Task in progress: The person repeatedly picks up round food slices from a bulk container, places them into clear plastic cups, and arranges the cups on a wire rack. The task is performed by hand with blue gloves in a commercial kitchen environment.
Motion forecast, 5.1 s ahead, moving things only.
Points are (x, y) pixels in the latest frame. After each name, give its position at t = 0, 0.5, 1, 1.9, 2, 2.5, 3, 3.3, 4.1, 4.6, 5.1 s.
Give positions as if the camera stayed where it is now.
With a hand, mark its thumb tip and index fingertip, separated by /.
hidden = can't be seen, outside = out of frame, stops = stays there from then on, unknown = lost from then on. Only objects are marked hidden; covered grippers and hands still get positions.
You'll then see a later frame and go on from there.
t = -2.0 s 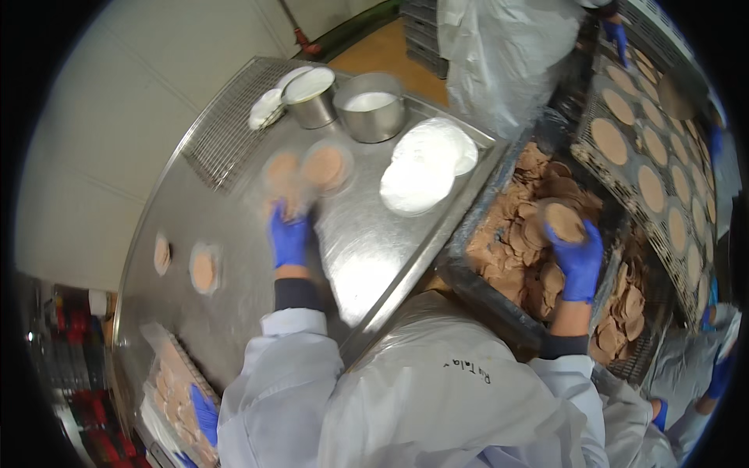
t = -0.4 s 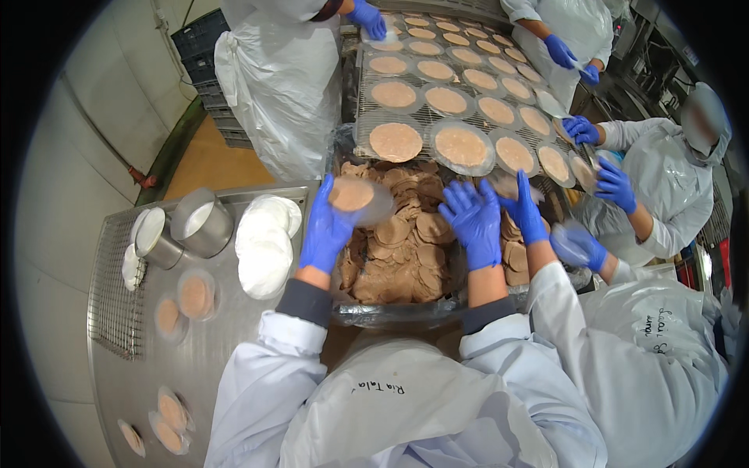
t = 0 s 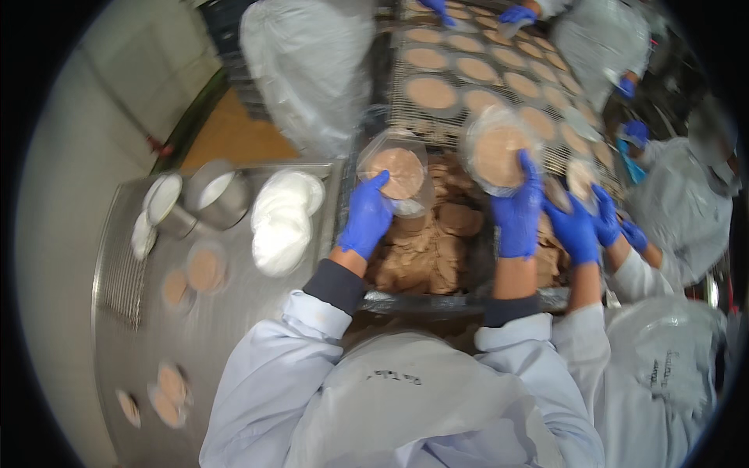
stack of patties on plastic sheets: (396, 173) (208, 268) (162, 338) stops
stack of patties on plastic sheets: hidden hidden (494, 142) (453, 172) (494, 139) (456, 157) (411, 164) (436, 138) (204, 310) stops
stack of patties on plastic sheets: hidden hidden hidden hidden hidden hidden (494, 125) (501, 145) (462, 164) (496, 153) (417, 167)
left hand: (388, 167)/(394, 161) (204, 276)/(214, 262) (409, 141)/(414, 138) (316, 178)/(320, 172) (388, 164)/(381, 146) (412, 137)/(440, 137) (390, 140)/(407, 140) (437, 141)/(442, 134) (255, 232)/(258, 225) (391, 133)/(432, 127) (397, 156)/(408, 155)
right hand: (525, 154)/(514, 140) (405, 146)/(389, 144) (493, 146)/(478, 142) (483, 166)/(465, 157) (515, 148)/(494, 141) (475, 147)/(479, 136) (511, 157)/(496, 156) (520, 146)/(503, 138) (477, 166)/(466, 156) (512, 154)/(502, 143) (452, 142)/(466, 127)

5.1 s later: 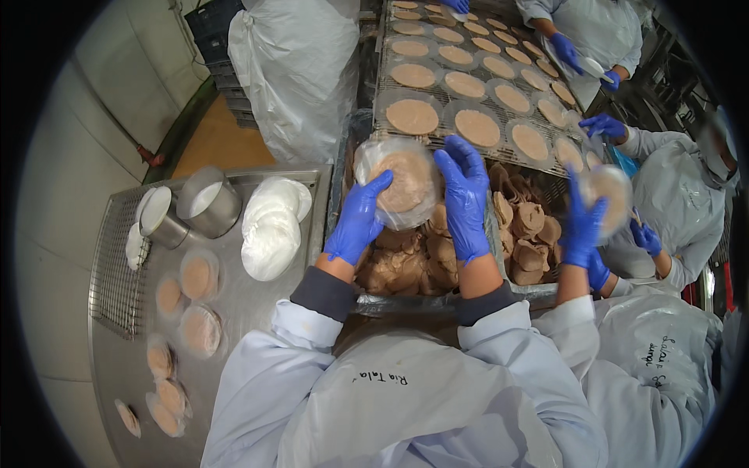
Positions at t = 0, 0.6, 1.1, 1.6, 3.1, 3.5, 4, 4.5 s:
stack of patties on plastic sheets: (404, 181) (415, 151) (227, 285) (184, 393) stops
stack of patties on plastic sheets: hidden hidden hidden hidden (358, 186) (347, 192) (366, 159) (132, 394)
stack of patties on plastic sheets: hidden hidden hidden hidden hidden (477, 126) (487, 147) (423, 170)
left hand: (384, 172)/(394, 170) (382, 131)/(414, 133) (228, 289)/(238, 271) (330, 187)/(336, 179) (343, 175)/(360, 168) (325, 177)/(349, 173) (415, 142)/(417, 137) (179, 322)/(176, 319)
right hand: (437, 156)/(451, 140) (482, 138)/(488, 117) (444, 162)/(428, 162) (497, 146)/(471, 137) (507, 138)/(507, 123) (398, 176)/(389, 175) (495, 146)/(480, 140) (444, 164)/(432, 158)

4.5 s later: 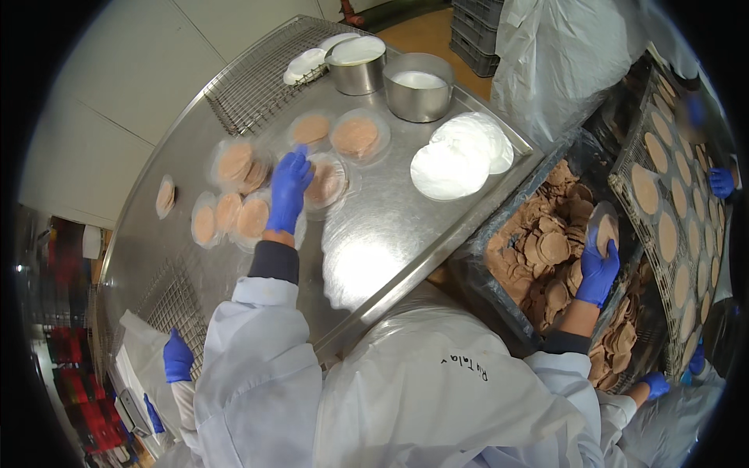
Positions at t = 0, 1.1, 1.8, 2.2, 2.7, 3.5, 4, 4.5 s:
stack of patties on plastic sheets: (605, 234) (716, 253) (674, 259) (578, 186) (209, 195) stops
stack of patties on plastic sheets: hidden hidden hidden hidden hidden (658, 208) (651, 234) (581, 215)
left hand: (305, 158)/(301, 153) (568, 155)/(580, 162) (614, 197)/(614, 196) (568, 196)/(567, 191) (282, 138)/(292, 134) (624, 139)/(614, 111) (602, 190)/(604, 185) (477, 170)/(478, 157)
right hand: (612, 240)/(606, 226) (688, 254)/(684, 242) (657, 262)/(651, 244) (584, 195)/(589, 182) (663, 244)/(645, 220) (665, 241)/(659, 226) (652, 236)/(643, 218) (595, 224)/(585, 197)

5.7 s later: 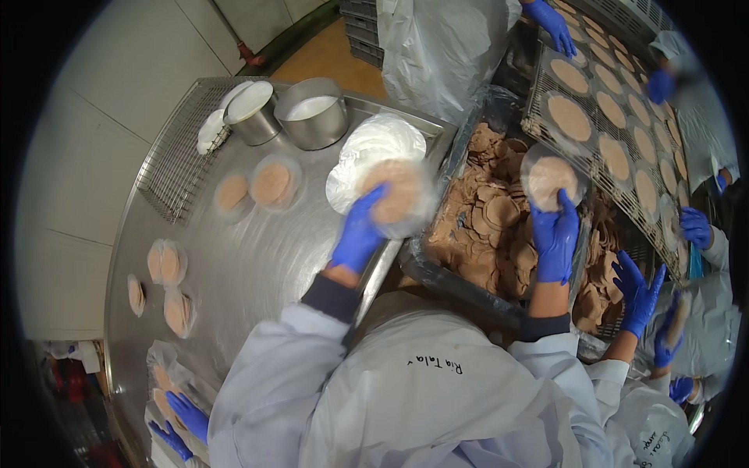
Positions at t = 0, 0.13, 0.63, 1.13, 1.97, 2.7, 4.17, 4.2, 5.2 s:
stack of patties on plastic sheets: (394, 193) (272, 212) (206, 264) (206, 264) (206, 264) hidden hidden hidden hidden
stack of patties on plastic sheets: (551, 181) (551, 193) (617, 190) (702, 193) (622, 200) (237, 256) (237, 256) (237, 256) hidden
stack of patties on plastic sheets: hidden hidden hidden hidden hidden (611, 177) (604, 200) (612, 206) (561, 151)
left hand: (375, 186)/(387, 177) (261, 216)/(268, 203) (545, 128)/(553, 129) (466, 132)/(481, 126) (513, 156)/(518, 150) (381, 174)/(383, 157) (556, 159)/(554, 143) (553, 160)/(553, 146) (547, 147)/(548, 145)
right hand: (567, 192)/(561, 179) (566, 204)/(557, 193) (608, 197)/(599, 184) (667, 188)/(666, 175) (613, 203)/(606, 189) (612, 190)/(587, 173) (615, 209)/(608, 196) (624, 215)/(618, 199) (620, 189)/(593, 177)

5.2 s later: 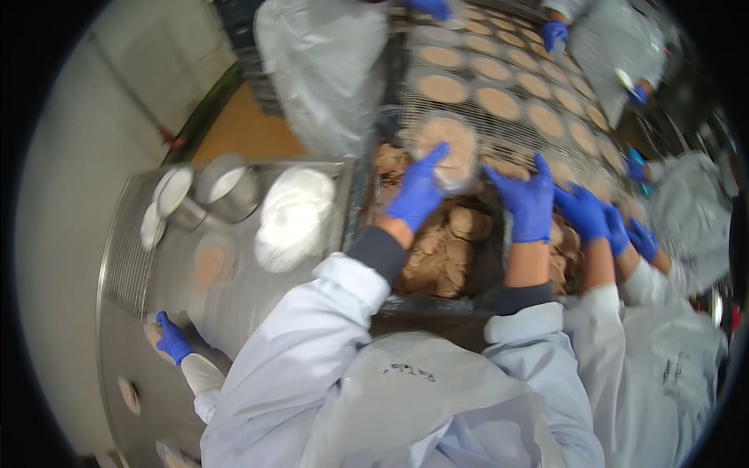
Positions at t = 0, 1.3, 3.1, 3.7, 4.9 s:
stack of patties on plastic sheets: (447, 149) (462, 157) (176, 303) (162, 347) hidden
stack of patties on plastic sheets: hidden hidden hidden (490, 181) (521, 148)
left hand: (440, 148)/(445, 145) (438, 150)/(446, 147) (214, 264)/(214, 257) (438, 167)/(442, 153) (400, 149)/(444, 151)
right hand: (529, 156)/(500, 156) (510, 177)/(489, 166) (527, 149)/(510, 146) (505, 185)/(488, 171) (534, 162)/(526, 150)

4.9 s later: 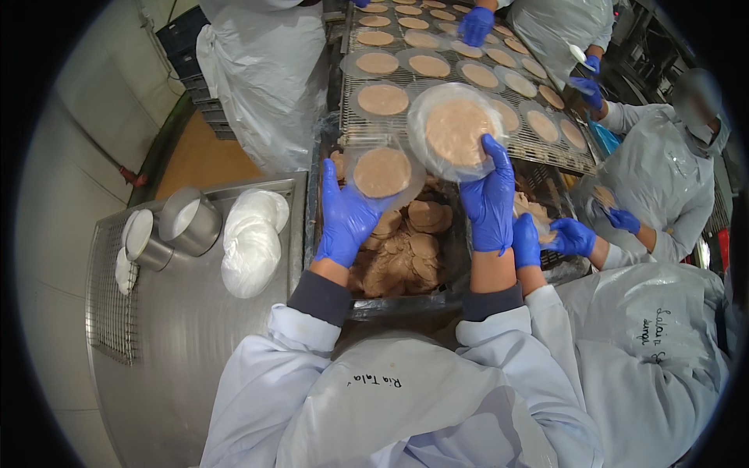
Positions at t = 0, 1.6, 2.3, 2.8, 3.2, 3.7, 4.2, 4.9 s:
stack of patties on plastic sheets: (459, 131) (163, 442) stops
stack of patties on plastic sheets: hidden (377, 122) (343, 162) (332, 190) (385, 142) (283, 229) (162, 395) (162, 395)
stack of patties on plastic sheets: hidden hidden hidden hidden hidden (444, 115) (446, 134) (323, 216)
left hand: (335, 158)/(382, 149) (203, 269)/(201, 256) (323, 166)/(339, 155) (302, 176)/(328, 173) (376, 152)/(379, 143) (272, 230)/(273, 217) (295, 195)/(303, 184) (250, 278)/(249, 270)
right hand: (474, 143)/(465, 132) (433, 116)/(440, 102) (471, 139)/(457, 129) (417, 162)/(400, 160) (477, 149)/(462, 140) (331, 185)/(335, 165) (460, 141)/(434, 138) (351, 207)/(343, 198)

